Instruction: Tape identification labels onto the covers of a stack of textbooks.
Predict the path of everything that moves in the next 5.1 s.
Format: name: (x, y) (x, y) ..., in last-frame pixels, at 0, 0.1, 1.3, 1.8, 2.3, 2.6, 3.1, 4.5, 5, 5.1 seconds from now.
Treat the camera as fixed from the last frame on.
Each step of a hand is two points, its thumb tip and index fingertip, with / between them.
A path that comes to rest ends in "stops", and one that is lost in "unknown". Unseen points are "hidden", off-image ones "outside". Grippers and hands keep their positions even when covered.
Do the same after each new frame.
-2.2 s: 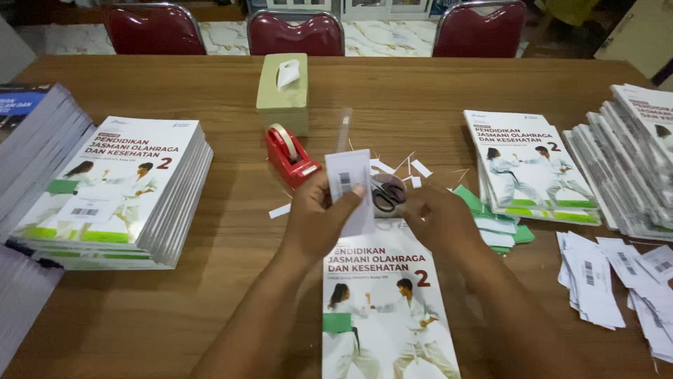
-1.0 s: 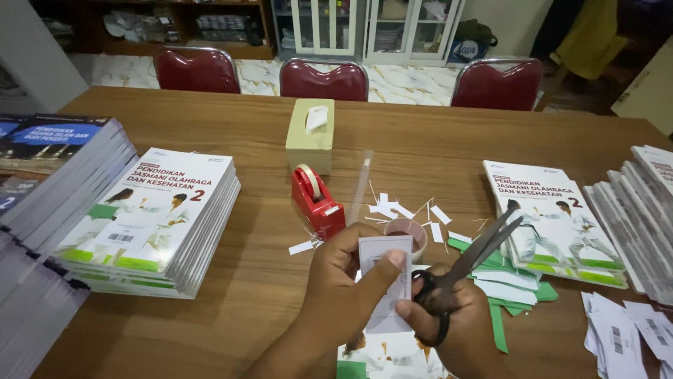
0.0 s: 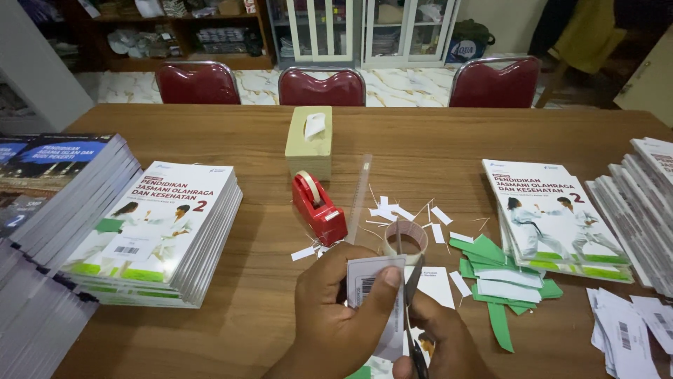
white barcode label: (377, 301) (380, 302) (382, 305) (385, 305) (385, 304) (391, 311) (392, 312) (379, 307) (339, 260) (335, 270)
black-handled scissors: (408, 311) (410, 310) (414, 310) (415, 314) (414, 312) (425, 316) (424, 318) (452, 321) (414, 303) (410, 306)
left hand: (395, 276)/(386, 276) (398, 279)/(387, 280) (399, 287)/(394, 285) (400, 288)/(393, 288) (400, 289)/(397, 290) (410, 293)/(405, 292) (410, 297)/(404, 296) (406, 336)/(398, 266) (373, 279)/(351, 233) (384, 274)/(375, 252)
right hand: (391, 358)/(388, 289) (389, 357)/(381, 295) (394, 349)/(380, 309) (389, 351)/(378, 322) (388, 353)/(381, 334) (397, 353)/(394, 319) (399, 349)/(393, 306) (472, 337)/(476, 354) (404, 336)/(410, 341) (399, 356)/(400, 341)

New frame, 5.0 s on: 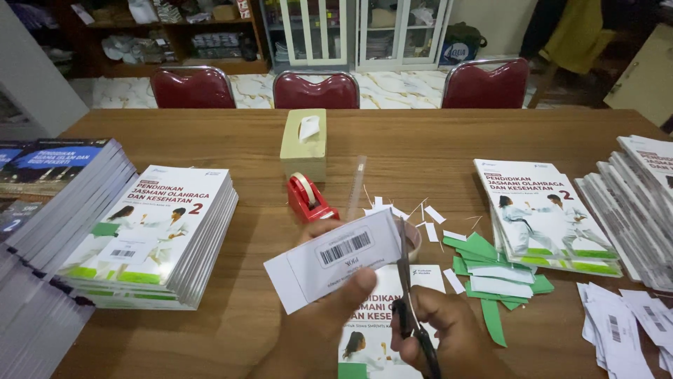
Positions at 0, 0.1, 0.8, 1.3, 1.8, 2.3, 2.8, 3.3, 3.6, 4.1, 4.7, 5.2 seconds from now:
white barcode label: (334, 259) (331, 269) (329, 271) (329, 266) (328, 263) (324, 266) (349, 279) (350, 279) (347, 277) (334, 253) (332, 215) (340, 214)
left hand: (368, 276)/(346, 232) (379, 272)/(370, 250) (374, 272)/(373, 271) (374, 271)/(376, 269) (375, 269)/(376, 263) (369, 261)/(374, 272) (396, 280)/(396, 297) (398, 279)/(396, 298) (392, 281)/(396, 279) (375, 276)/(373, 264) (360, 265)/(362, 258) (362, 254)/(363, 249)
right hand: (400, 333)/(406, 338) (394, 352)/(396, 338) (392, 356)/(400, 340) (386, 354)/(401, 339) (386, 349)/(401, 340) (384, 356)/(399, 343) (392, 341)/(404, 333) (390, 341)/(402, 333) (397, 345)/(403, 335) (396, 348)/(419, 337) (393, 356)/(416, 342) (386, 343)/(393, 332)

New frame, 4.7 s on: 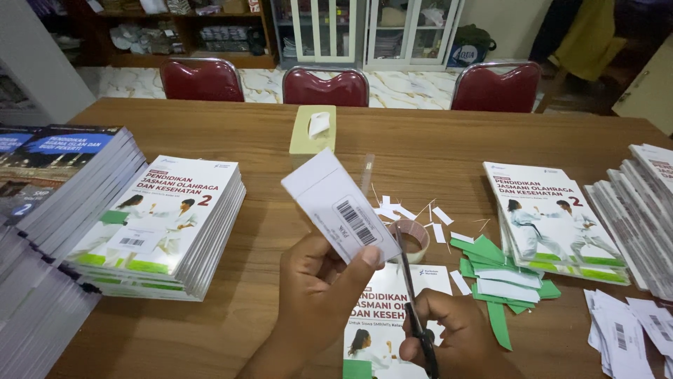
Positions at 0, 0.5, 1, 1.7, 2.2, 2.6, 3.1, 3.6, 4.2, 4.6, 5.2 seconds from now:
white barcode label: (341, 210) (349, 209) (367, 210) (369, 214) (369, 215) (367, 221) (366, 220) (366, 217) (364, 216) stops
black-handled scissors: (414, 305) (403, 301) stops
left hand: (368, 259)/(370, 253) (370, 249)/(371, 244) (383, 256)/(385, 248) (388, 258)/(388, 247) (387, 259)/(389, 247) (387, 259)/(390, 250) (388, 263)/(391, 247) (390, 263)/(395, 247) (383, 255)/(388, 252) (380, 255)/(387, 251) (378, 257)/(383, 253)
right hand: (396, 352)/(418, 339) (389, 339)/(396, 328) (393, 345)/(394, 330) (395, 344)/(394, 334) (398, 345)/(394, 332) (395, 345)/(394, 333) (398, 344)/(395, 333) (395, 345)/(395, 334) (391, 343)/(395, 333) (387, 343)/(397, 335) (384, 341)/(397, 335)

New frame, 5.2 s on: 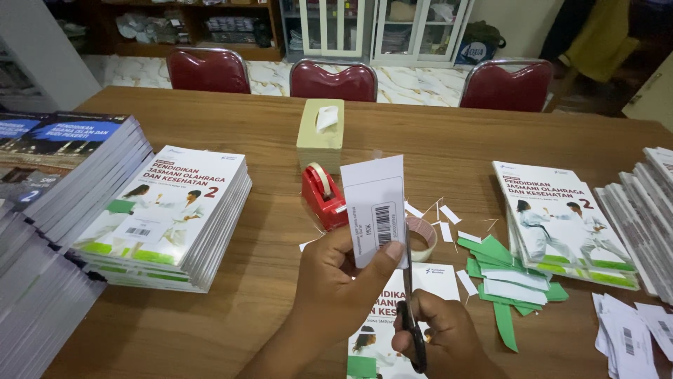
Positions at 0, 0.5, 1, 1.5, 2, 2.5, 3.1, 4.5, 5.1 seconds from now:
white barcode label: (374, 211) (358, 220) (387, 243) (389, 242) (391, 242) (376, 247) (388, 265) (388, 263) (392, 287)
left hand: (392, 253)/(396, 249) (373, 244)/(374, 242) (395, 262)/(400, 254) (397, 263)/(403, 257) (400, 264)/(402, 259) (385, 254)/(386, 240) (398, 266)/(401, 252) stops
right hand: (391, 338)/(404, 332) (381, 348)/(398, 339) (402, 336)/(395, 326) (397, 336)/(393, 323) (398, 335)/(398, 325) (385, 345)/(401, 335) (392, 336)/(396, 328) (391, 330)/(401, 329) (395, 350)/(389, 307)

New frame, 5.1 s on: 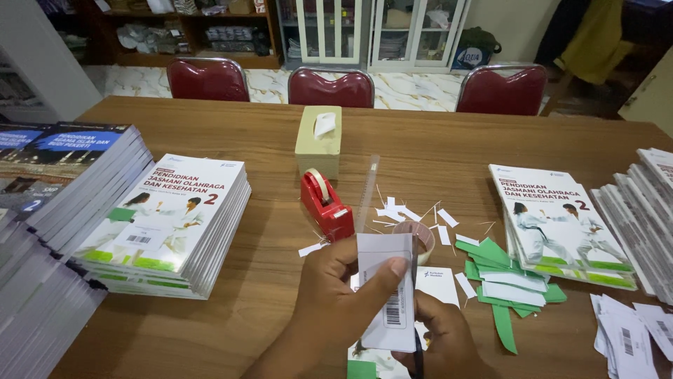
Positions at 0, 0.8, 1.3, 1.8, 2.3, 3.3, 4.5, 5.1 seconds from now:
white barcode label: (387, 292) (388, 294) (379, 292) (382, 296) (393, 302) (381, 250) (379, 247) (376, 245)
black-handled scissors: (415, 313) (416, 312) (415, 305) (438, 311) (432, 306) (435, 299) (415, 300) (414, 302)
left hand: (396, 271)/(397, 259) (395, 274)/(403, 256) (389, 272)/(394, 258) (395, 278)/(398, 269) (403, 282)/(404, 274) (371, 255)/(357, 211) (402, 270)/(386, 232) (397, 267)/(381, 233)
right hand: (393, 355)/(386, 313) (391, 350)/(394, 325) (398, 345)/(419, 336) (429, 352)/(453, 344) (425, 354)/(435, 338) (419, 342)/(440, 330) (409, 323)/(401, 325) (396, 344)/(404, 336)

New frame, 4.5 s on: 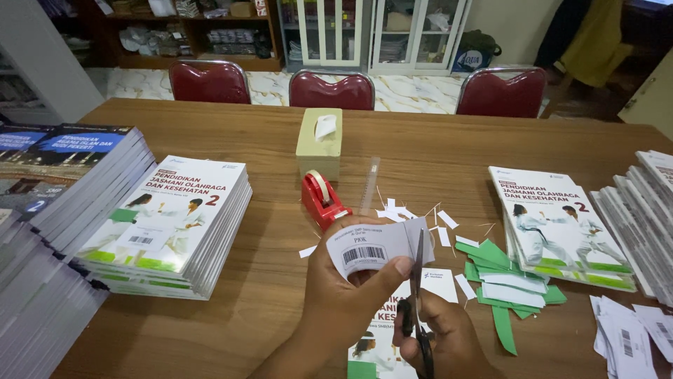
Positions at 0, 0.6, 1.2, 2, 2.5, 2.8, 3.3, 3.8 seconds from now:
white barcode label: (379, 245) (375, 244) (375, 245) (375, 245) (382, 249) (378, 251) (360, 253) (374, 258)
left hand: (401, 268)/(386, 230) (396, 265)/(380, 232) (393, 267)/(386, 250) (395, 267)/(386, 251) (405, 274)/(393, 251) (398, 268)/(389, 253) (385, 258)/(367, 254) (398, 268)/(381, 260)
right hand: (409, 321)/(401, 324) (396, 342)/(403, 334) (394, 339)/(405, 334) (395, 339)/(406, 337) (399, 330)/(403, 329) (394, 336)/(402, 330) (384, 346)/(399, 340) (398, 342)/(400, 331)

